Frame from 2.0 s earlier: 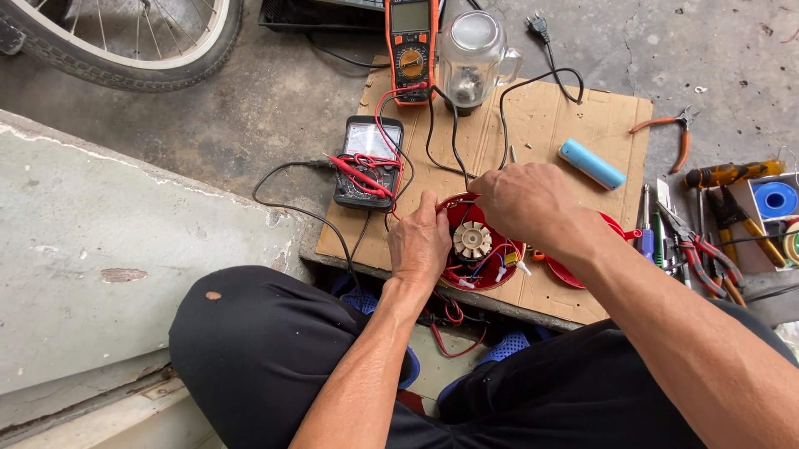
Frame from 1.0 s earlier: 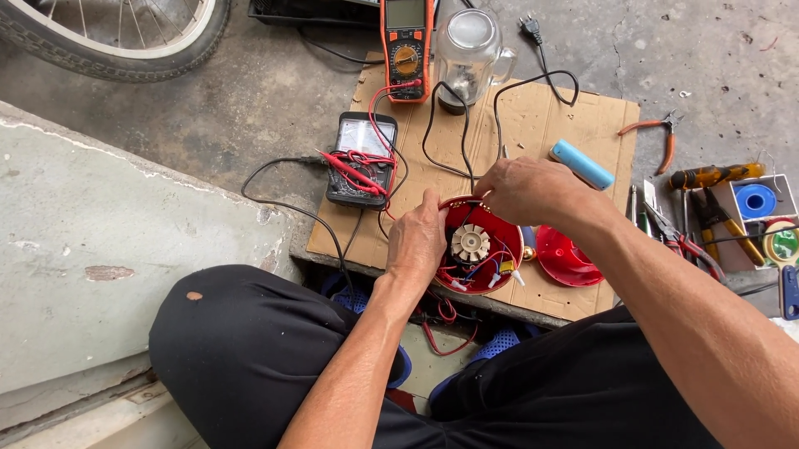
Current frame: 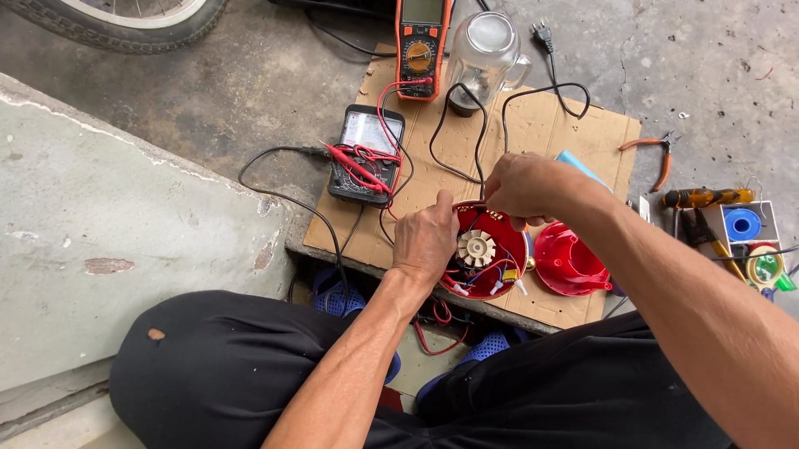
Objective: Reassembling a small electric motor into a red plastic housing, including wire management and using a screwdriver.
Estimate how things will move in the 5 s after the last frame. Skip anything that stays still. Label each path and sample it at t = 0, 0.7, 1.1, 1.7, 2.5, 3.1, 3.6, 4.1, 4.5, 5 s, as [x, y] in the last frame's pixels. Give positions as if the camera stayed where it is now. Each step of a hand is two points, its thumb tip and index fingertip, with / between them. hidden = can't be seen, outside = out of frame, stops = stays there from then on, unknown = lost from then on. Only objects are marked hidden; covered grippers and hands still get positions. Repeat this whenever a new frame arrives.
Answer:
black power cord with plug: [443, 115] [437, 112] [440, 110] [474, 174] stops
left hand: [453, 214]/[444, 208] [450, 212]/[446, 206] [452, 211]/[450, 204] [455, 210]/[453, 203] [461, 222]/[461, 218] [449, 244]/[439, 235] [433, 244]/[426, 247] [436, 222]/[430, 224] stops
right hand: [500, 204]/[495, 209] [494, 193]/[499, 198] [488, 195]/[500, 200] [484, 221]/[496, 204] [501, 249]/[496, 220] [529, 257]/[527, 243] [542, 245]/[527, 235] [551, 247]/[533, 237] stops

